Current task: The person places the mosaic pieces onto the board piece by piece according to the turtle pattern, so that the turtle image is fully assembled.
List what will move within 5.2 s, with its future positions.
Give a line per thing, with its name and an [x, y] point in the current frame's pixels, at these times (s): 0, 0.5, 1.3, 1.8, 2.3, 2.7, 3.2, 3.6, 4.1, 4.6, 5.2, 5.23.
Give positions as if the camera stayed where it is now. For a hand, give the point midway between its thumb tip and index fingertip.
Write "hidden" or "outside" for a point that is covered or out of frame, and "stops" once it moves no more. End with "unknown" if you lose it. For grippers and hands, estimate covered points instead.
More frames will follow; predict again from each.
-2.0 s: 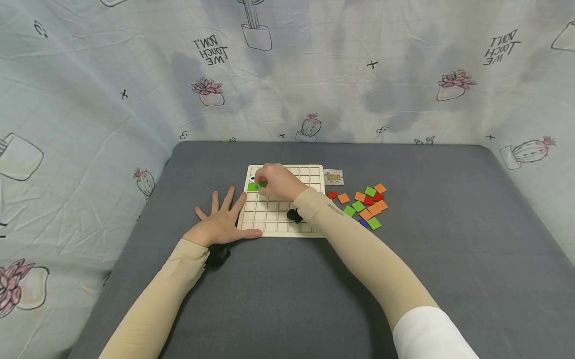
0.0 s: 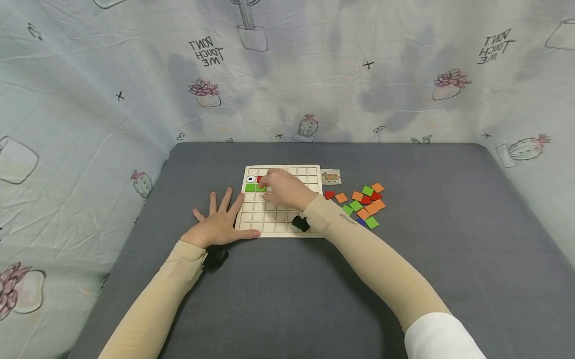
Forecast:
right hand: [258, 193] [272, 198] [296, 211] [314, 212] [331, 206] [336, 206] [340, 212] [340, 214] [339, 216] [340, 216] [335, 210] [334, 209]

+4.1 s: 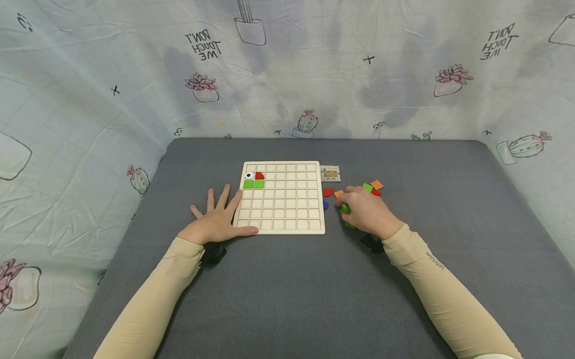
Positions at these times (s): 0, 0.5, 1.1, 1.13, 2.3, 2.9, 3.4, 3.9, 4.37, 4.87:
green square tile: [345, 208] [345, 208] [342, 204] [342, 204] [334, 203] [303, 201] [277, 198] [261, 190] stops
right hand: [338, 213] [339, 214] [334, 207] [333, 207] [326, 205] [295, 205] [269, 202] [254, 194] stops

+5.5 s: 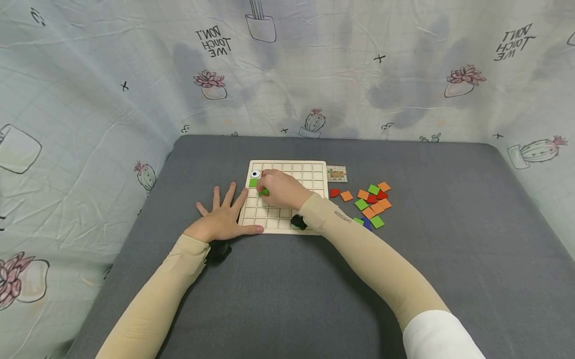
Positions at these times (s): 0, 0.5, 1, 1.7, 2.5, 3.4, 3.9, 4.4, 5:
right hand: [258, 196] [271, 195] [292, 200] [326, 197] [330, 197] [332, 201] [334, 201] [331, 198] [325, 198]

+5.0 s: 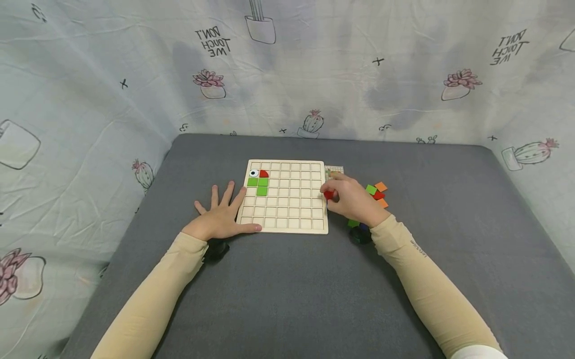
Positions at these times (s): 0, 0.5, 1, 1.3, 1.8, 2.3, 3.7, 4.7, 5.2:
red quarter-circle tile: [329, 194] [321, 198] [295, 199] [279, 201] [263, 199] stops
right hand: [323, 199] [315, 202] [289, 204] [272, 204] [255, 202] [256, 202] [268, 205] [309, 211] [327, 204]

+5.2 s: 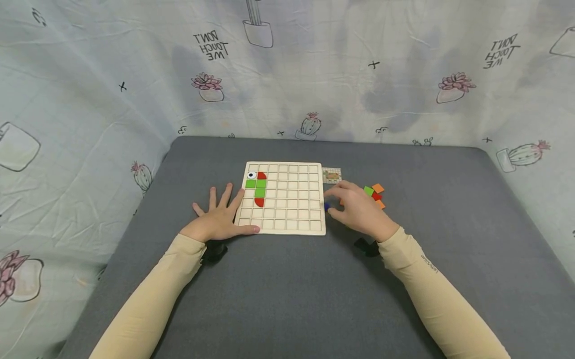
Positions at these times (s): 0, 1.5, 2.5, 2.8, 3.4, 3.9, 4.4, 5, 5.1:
orange square tile: hidden [345, 203] [344, 205] [339, 203] [305, 196] [280, 192] [271, 191] stops
right hand: [325, 205] [337, 205] [337, 206] [332, 207] [298, 201] [272, 195] [264, 195] stops

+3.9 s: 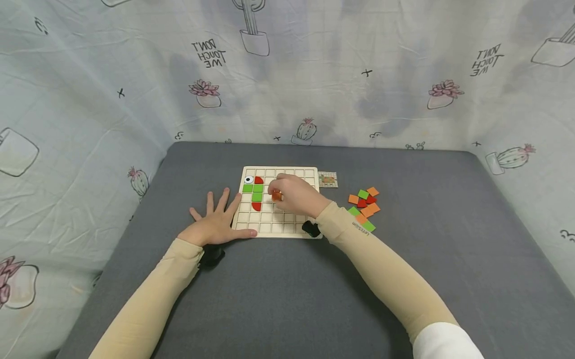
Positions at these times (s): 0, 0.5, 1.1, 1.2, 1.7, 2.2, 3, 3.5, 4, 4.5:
right hand: [269, 199] [261, 198] [260, 198] [261, 198] [267, 200] [289, 202] [329, 203] [345, 198] stops

